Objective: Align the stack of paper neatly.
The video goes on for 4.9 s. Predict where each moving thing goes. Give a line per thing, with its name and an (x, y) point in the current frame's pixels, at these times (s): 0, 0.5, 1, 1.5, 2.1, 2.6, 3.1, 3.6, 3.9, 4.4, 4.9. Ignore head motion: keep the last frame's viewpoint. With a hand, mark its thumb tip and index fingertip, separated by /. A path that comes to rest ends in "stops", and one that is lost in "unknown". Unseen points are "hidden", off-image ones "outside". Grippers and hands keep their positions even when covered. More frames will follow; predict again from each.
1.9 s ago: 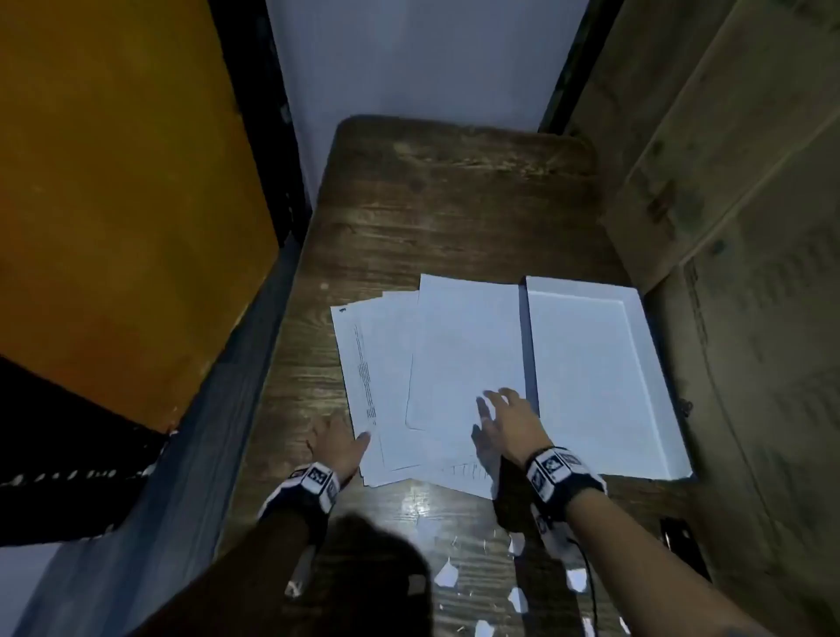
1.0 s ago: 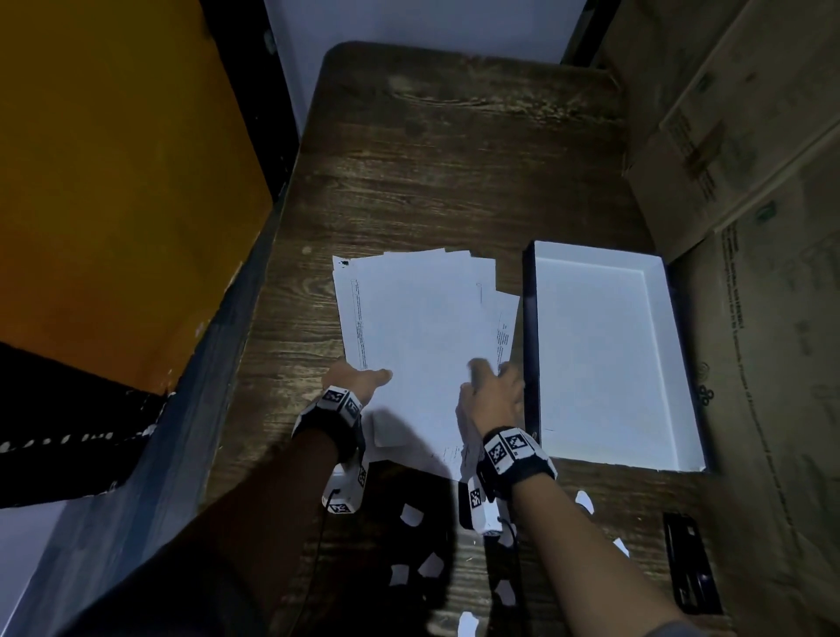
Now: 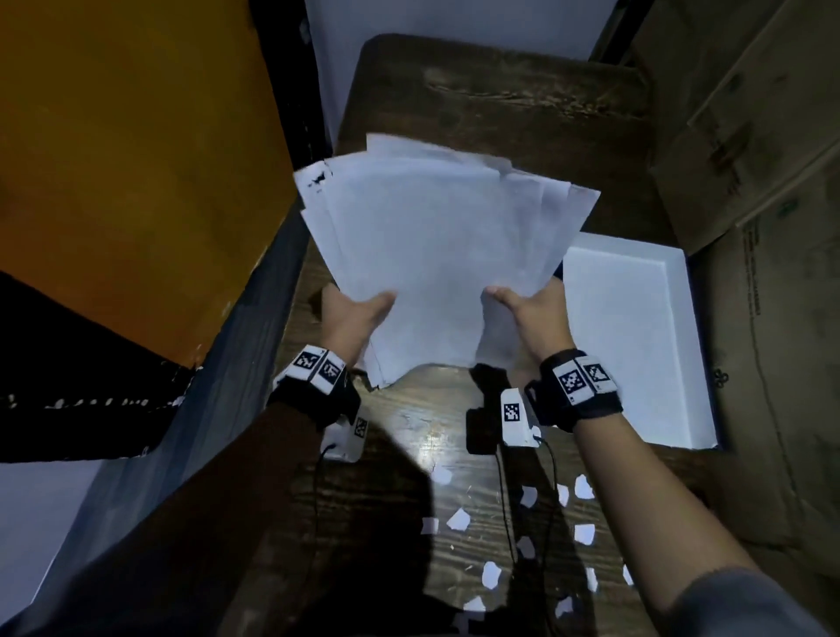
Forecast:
stack of white paper sheets: (440, 256) (442, 312) (441, 292) (425, 345) (427, 309) (419, 338) (409, 313) (447, 300) (445, 277) (434, 301) (433, 314)
left hand: (396, 298)/(376, 282) (370, 326)/(372, 318) (356, 296)/(300, 230) (340, 315)/(340, 292) (327, 336)/(318, 314) (324, 352)/(296, 325) (342, 283)/(334, 267) (363, 263)/(323, 161) (368, 277)/(349, 257) (362, 301)/(343, 269) (368, 320)/(356, 285)
right hand: (491, 285)/(509, 263) (509, 328)/(516, 298) (510, 304)/(503, 273) (530, 331)/(546, 273) (513, 346)/(526, 326) (515, 362)/(523, 336) (537, 346)/(564, 304) (500, 293)/(506, 280) (503, 289)/(517, 267) (498, 301)/(513, 279) (495, 322)/(500, 304)

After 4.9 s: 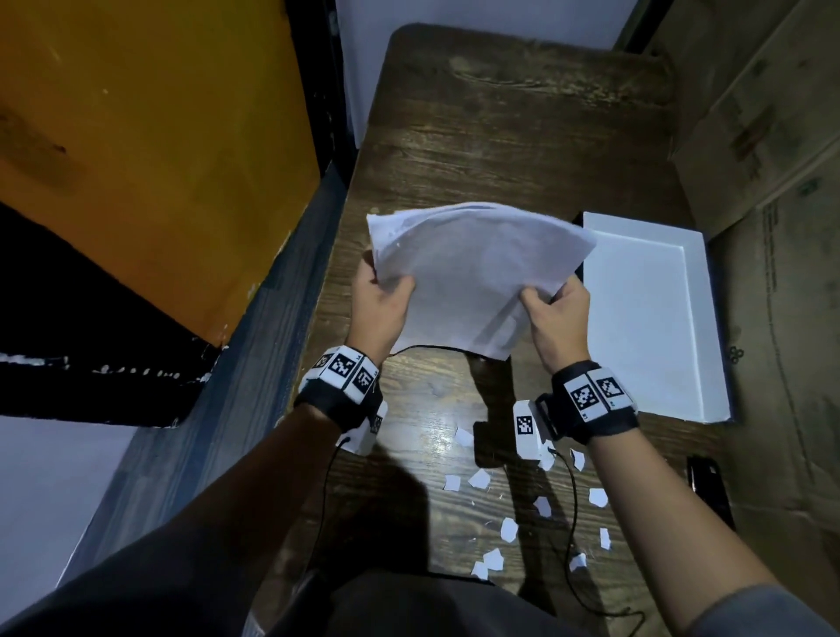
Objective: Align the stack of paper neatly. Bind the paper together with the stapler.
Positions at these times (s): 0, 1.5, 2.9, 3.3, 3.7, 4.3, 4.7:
stack of white paper sheets: (466, 276) (456, 295) (450, 310) (452, 304) (457, 298) (459, 298) (457, 306)
black stapler: (709, 490) (703, 471) (539, 199) (539, 197) (536, 193) (537, 197) (561, 183)
left hand: (406, 280)/(397, 247) (439, 259)/(432, 232) (435, 267)/(438, 220) (446, 275)/(452, 226) (442, 271)/(452, 227) (445, 274)/(463, 230) (439, 269)/(438, 231)
right hand: (522, 285)/(528, 268) (686, 481)/(724, 485) (506, 185)/(515, 191) (519, 176)/(521, 187) (514, 174)/(515, 184) (516, 178)/(516, 189) (523, 172)/(546, 175)

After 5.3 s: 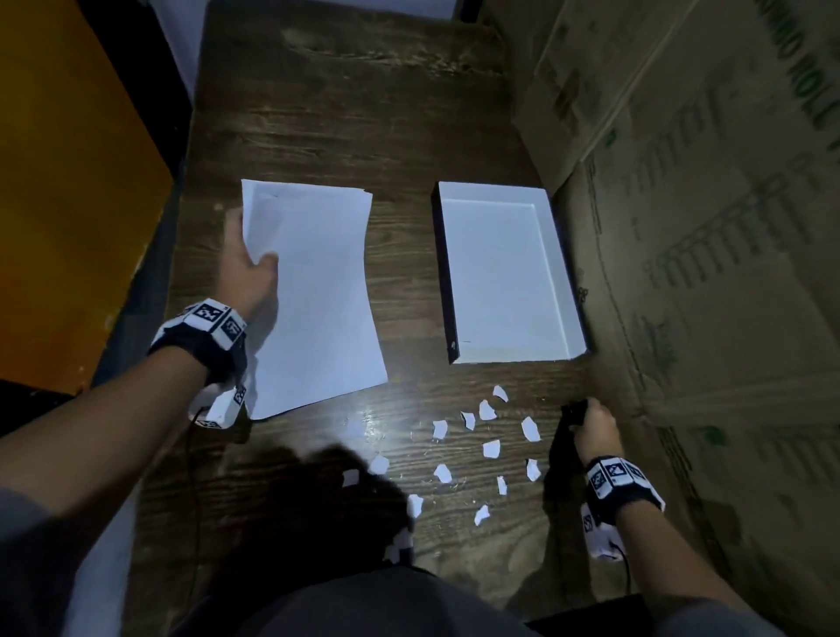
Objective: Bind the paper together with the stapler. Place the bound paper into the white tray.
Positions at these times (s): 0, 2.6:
stack of white paper sheets: (311, 296) (485, 287)

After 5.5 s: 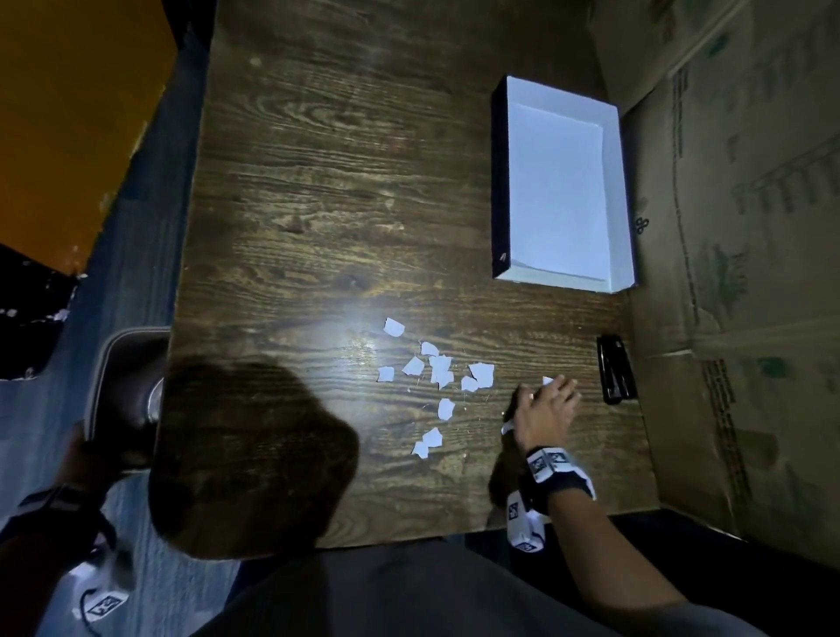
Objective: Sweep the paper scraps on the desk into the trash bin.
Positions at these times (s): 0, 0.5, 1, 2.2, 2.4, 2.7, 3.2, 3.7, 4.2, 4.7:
small trash bin: hidden hidden (135, 394) (132, 395) (135, 392) (139, 389) (135, 395) (138, 391) (134, 378) (138, 376)
white paper scraps: (444, 378) (439, 380) (426, 375) (406, 366) (400, 356) (389, 362) (390, 356) (396, 340) (391, 350) (344, 355)
right hand: (529, 386)/(559, 383) (531, 353)/(565, 341) (459, 365)/(451, 337) (432, 440)/(474, 426) (361, 414)/(396, 381) (422, 448)/(406, 469) (391, 370)/(373, 395) (380, 344)/(363, 352) (423, 347)/(465, 329) (377, 337)/(412, 307)

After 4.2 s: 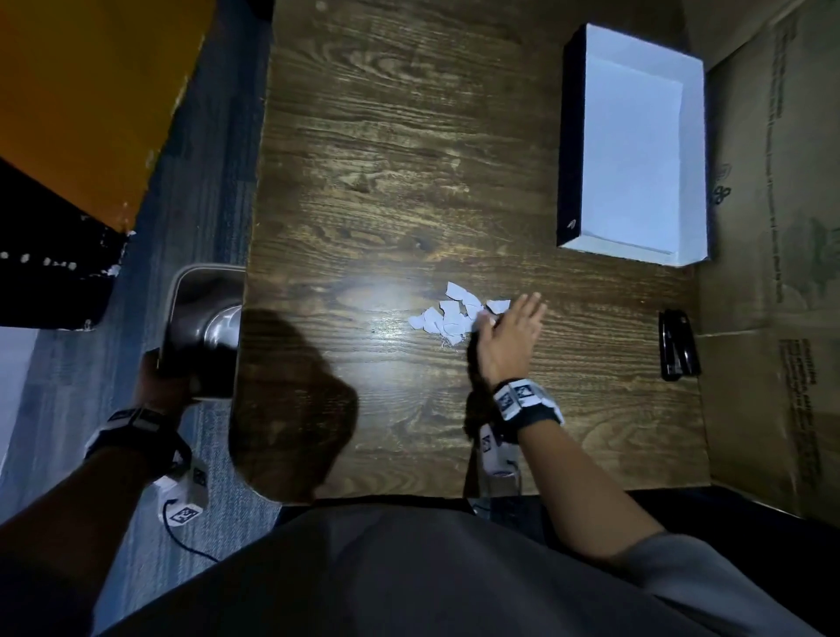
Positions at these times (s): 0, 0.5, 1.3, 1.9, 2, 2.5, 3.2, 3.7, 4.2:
white paper scraps: (455, 315) (411, 317) (399, 320) (394, 323) (396, 324) (375, 314) (363, 316) (324, 325) (289, 329)
left hand: (207, 376)/(213, 367) (199, 378)/(198, 365) (190, 370)/(175, 362) (190, 370)/(187, 365) (184, 373)/(188, 366) (185, 367)/(178, 361) (178, 382)/(169, 367) (169, 382)/(169, 370) (168, 385)/(167, 365)
right hand: (486, 313)/(527, 298) (441, 301)/(476, 273) (406, 354)/(444, 325) (456, 399)/(499, 382) (419, 379)/(463, 358) (413, 290)/(444, 259) (389, 334)/(428, 303) (401, 352)/(441, 327) (324, 321)/(358, 282)

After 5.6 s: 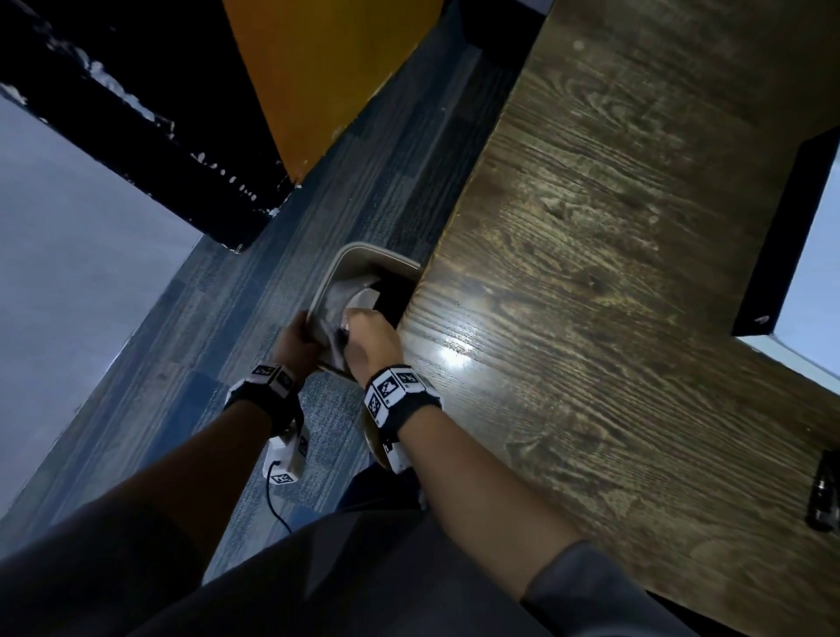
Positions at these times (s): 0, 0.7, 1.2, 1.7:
small trash bin: (361, 302) (354, 324) (356, 312) (366, 304)
white paper scraps: (354, 313) (354, 334) (354, 322) (360, 314)
right hand: (361, 334)/(354, 321) (508, 415)/(554, 400) (354, 362)/(351, 357) (548, 343)/(592, 337)

